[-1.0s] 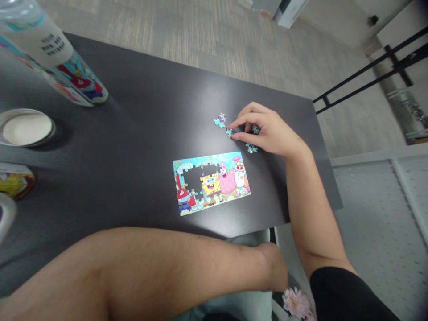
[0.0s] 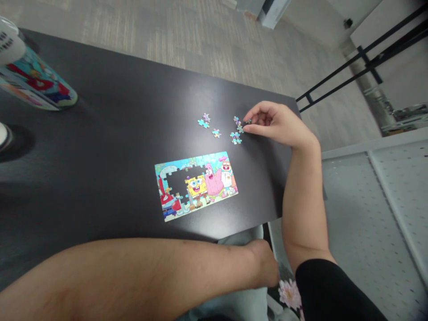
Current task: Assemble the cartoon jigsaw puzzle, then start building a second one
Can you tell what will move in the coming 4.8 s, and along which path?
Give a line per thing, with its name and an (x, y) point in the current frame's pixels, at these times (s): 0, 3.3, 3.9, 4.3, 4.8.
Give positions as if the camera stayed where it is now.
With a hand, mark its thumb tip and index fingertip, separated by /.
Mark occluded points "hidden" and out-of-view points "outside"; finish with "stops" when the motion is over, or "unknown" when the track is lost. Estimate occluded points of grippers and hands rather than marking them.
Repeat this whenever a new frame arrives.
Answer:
light blue puzzle piece: (235, 136) (235, 136) (235, 136) (235, 136) (225, 131)
right hand: (238, 137)/(244, 127) (247, 100)/(250, 103) (244, 128)/(246, 122) (232, 146)/(237, 140) (224, 140)/(228, 132)

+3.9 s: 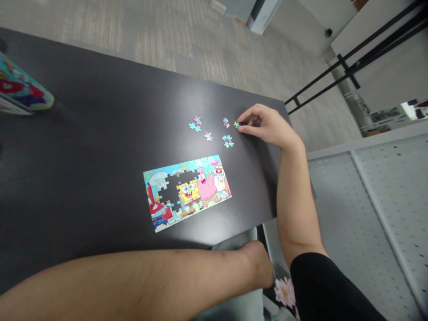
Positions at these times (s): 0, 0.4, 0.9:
light blue puzzle piece: (227, 138) (227, 138) (216, 136)
right hand: (236, 132)/(238, 125) (225, 150)/(229, 143) (216, 144)/(220, 135)

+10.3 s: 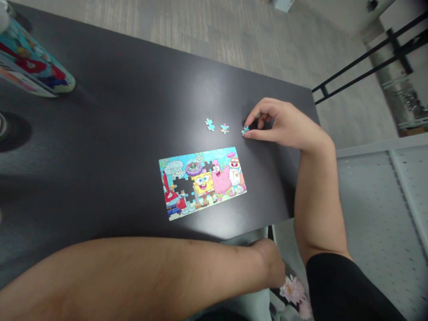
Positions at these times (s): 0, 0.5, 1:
light blue puzzle piece: (245, 130) (231, 140) (188, 193)
left hand: (268, 273)/(262, 283) (266, 275)/(268, 290) (279, 278)/(281, 290)
right hand: (240, 140)/(246, 130) (225, 150)/(236, 138) (198, 187)/(190, 195)

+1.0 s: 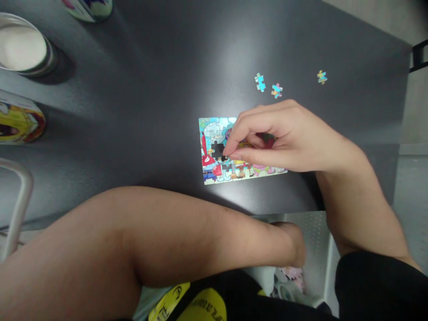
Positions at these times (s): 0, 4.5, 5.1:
turquoise puzzle piece: (260, 82) (219, 161) hidden
right hand: (236, 153)/(227, 160) (226, 163)/(228, 169) (221, 155)/(233, 154)

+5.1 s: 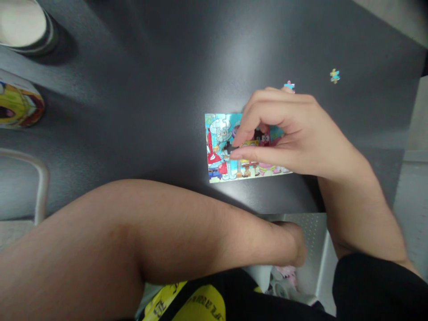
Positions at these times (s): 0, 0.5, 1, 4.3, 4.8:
left hand: (278, 254)/(282, 266) (270, 250)/(269, 256) unknown
right hand: (229, 151)/(241, 150) (291, 92)/(299, 77) (283, 98)/(284, 87) (270, 104)/(276, 97) (319, 84)/(334, 72)

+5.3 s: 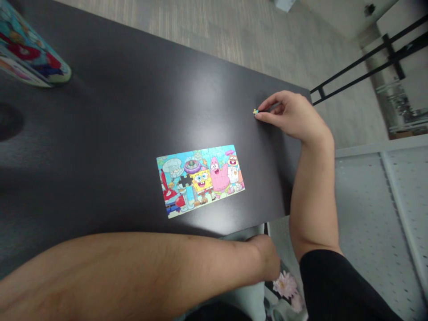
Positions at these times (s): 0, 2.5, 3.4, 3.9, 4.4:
cartoon jigsaw puzzle: (201, 180) (201, 180) (206, 181) (247, 175) (276, 115)
left hand: (260, 267)/(257, 277) (280, 284)/(275, 276) unknown
right hand: (251, 119)/(260, 113) (222, 103)/(227, 108) (214, 186)/(207, 163) (243, 192)/(240, 163) (267, 126)/(274, 115)

